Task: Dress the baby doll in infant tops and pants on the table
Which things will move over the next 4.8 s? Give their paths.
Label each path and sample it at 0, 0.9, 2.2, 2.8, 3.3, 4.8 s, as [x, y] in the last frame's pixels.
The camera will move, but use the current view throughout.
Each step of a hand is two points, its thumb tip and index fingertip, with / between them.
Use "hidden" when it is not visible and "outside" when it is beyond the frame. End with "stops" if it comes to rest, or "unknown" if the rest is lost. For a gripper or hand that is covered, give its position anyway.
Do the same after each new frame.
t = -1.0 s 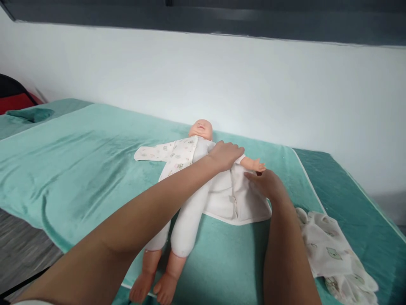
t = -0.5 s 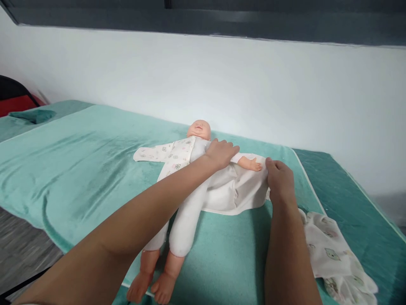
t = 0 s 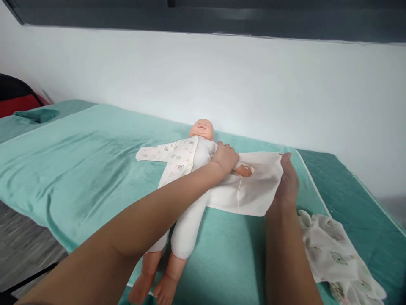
baby doll: [200, 159] [187, 186] [184, 186] [184, 186] [184, 186] [183, 172]
white printed baby top: [219, 182] [197, 168] [196, 166] [187, 166] [190, 169] [188, 165]
left hand: [231, 161]/[232, 160] [215, 143]/[219, 136] [173, 162]/[175, 156] [157, 192]/[163, 184] [157, 189]/[161, 183] [198, 195]/[202, 195]
right hand: [288, 150]/[274, 157] [197, 183]/[196, 166] [204, 180]/[211, 183] [203, 204]/[203, 210] [194, 137]/[199, 132] [198, 131]/[200, 135]

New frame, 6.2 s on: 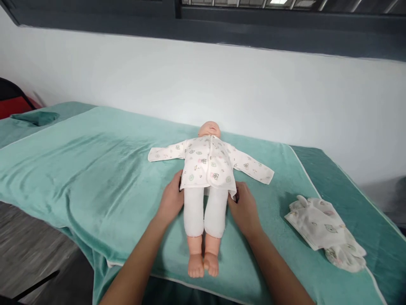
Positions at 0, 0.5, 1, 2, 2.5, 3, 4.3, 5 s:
white printed baby top: [209, 164] [208, 164] [209, 165] [217, 152] stops
white printed baby pants: [325, 230] [325, 230] [325, 230] [325, 230] [325, 230] [318, 221] [163, 249] hidden
left hand: [187, 185]/[187, 169] [176, 186]/[178, 178] [188, 158]/[194, 161] [169, 147]/[175, 142] [179, 152]/[184, 149] [187, 186]/[190, 176] [160, 222]/[181, 181] unknown
right hand: [229, 191]/[227, 187] [237, 199]/[238, 190] [233, 164]/[228, 163] [262, 157]/[258, 154] [263, 182]/[271, 175] [308, 235]/[311, 229] [179, 251]/[158, 215] unknown

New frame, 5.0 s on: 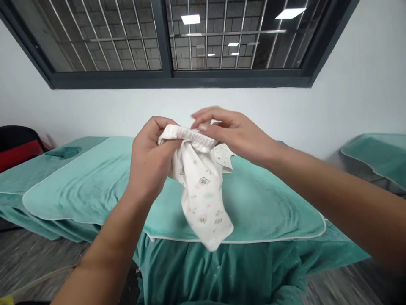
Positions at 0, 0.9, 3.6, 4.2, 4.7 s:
white printed baby pants: [200, 182] [202, 173] [206, 178] [207, 171] [206, 172]
left hand: [182, 139]/[178, 133] [195, 146]/[194, 137] [207, 154]/[208, 152] [210, 156]/[210, 151] [203, 159]/[208, 157]
right hand: [200, 130]/[193, 129] [210, 151]/[214, 157] [215, 152]/[212, 149] [213, 145]/[206, 151] [216, 142]/[204, 147]

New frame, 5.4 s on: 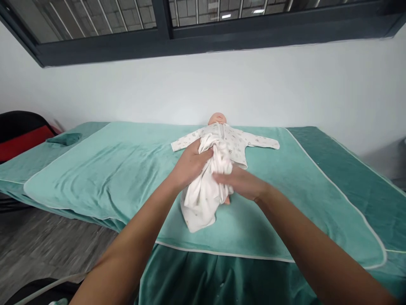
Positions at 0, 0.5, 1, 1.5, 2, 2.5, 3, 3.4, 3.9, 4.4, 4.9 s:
baby doll: [218, 134] [218, 134] [218, 134] [218, 134] [218, 134] [220, 156] [222, 150] [218, 153] stops
white printed baby pants: [207, 182] [214, 183] [215, 190] [218, 210] [217, 208] [219, 194] [215, 179] [209, 181] [205, 185] stops
left hand: [218, 149]/[220, 143] [217, 167]/[225, 169] [217, 163]/[220, 160] [226, 189]/[220, 190] unknown
right hand: [209, 173]/[208, 182] [230, 148]/[222, 155] [236, 177]/[225, 171] [226, 196]/[222, 194] [230, 193]/[227, 186] [239, 180]/[240, 177] [240, 161]/[240, 161] [220, 170]/[216, 164] [212, 166]/[211, 166] [210, 163]/[214, 162] [208, 171]/[207, 168]

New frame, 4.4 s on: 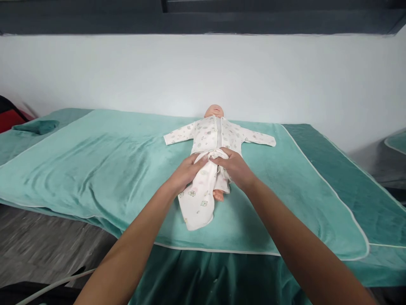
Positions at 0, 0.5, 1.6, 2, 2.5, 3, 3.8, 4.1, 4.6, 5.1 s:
baby doll: [216, 147] [216, 147] [216, 147] [216, 147] [216, 147] [212, 152] stops
white printed baby pants: [203, 185] [203, 183] [203, 180] [208, 179] [205, 177] [209, 192] [206, 201] [209, 191] [202, 178] [203, 175]
left hand: [211, 157]/[210, 161] [201, 149]/[204, 155] [205, 154]/[200, 153] [207, 153]/[206, 157] [199, 155]/[204, 156] [206, 182]/[208, 175] [196, 191]/[194, 194] [192, 179]/[195, 182] [191, 149]/[189, 161] [190, 146]/[187, 158]
right hand: [208, 159]/[211, 158] [205, 168]/[204, 165] [204, 165]/[205, 168] [202, 166]/[204, 168] [201, 167]/[204, 169] [206, 175]/[208, 176] [210, 179]/[212, 183] [209, 176]/[207, 178] [207, 176]/[209, 174] [208, 162]/[208, 164]

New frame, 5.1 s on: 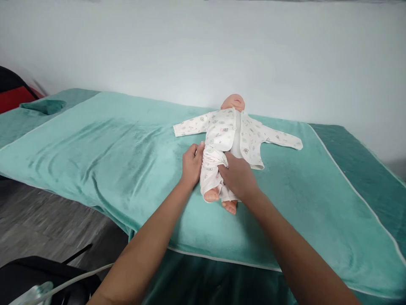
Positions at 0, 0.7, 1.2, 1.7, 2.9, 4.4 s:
white printed baby top: [234, 133] [234, 133] [234, 133] [235, 128] [258, 137] [258, 137]
white printed baby pants: [214, 175] [212, 173] [217, 179] [224, 185] [220, 180] [219, 183]
left hand: [203, 142]/[199, 156] [200, 168]/[199, 178] [199, 143]/[198, 144] [225, 139]/[223, 141] [204, 149]/[203, 148] [201, 166]/[197, 163]
right hand: [222, 163]/[221, 165] [224, 164]/[225, 166] [234, 161]/[233, 165] [240, 141]/[241, 149] [244, 170]/[246, 171] [242, 186]/[245, 182]

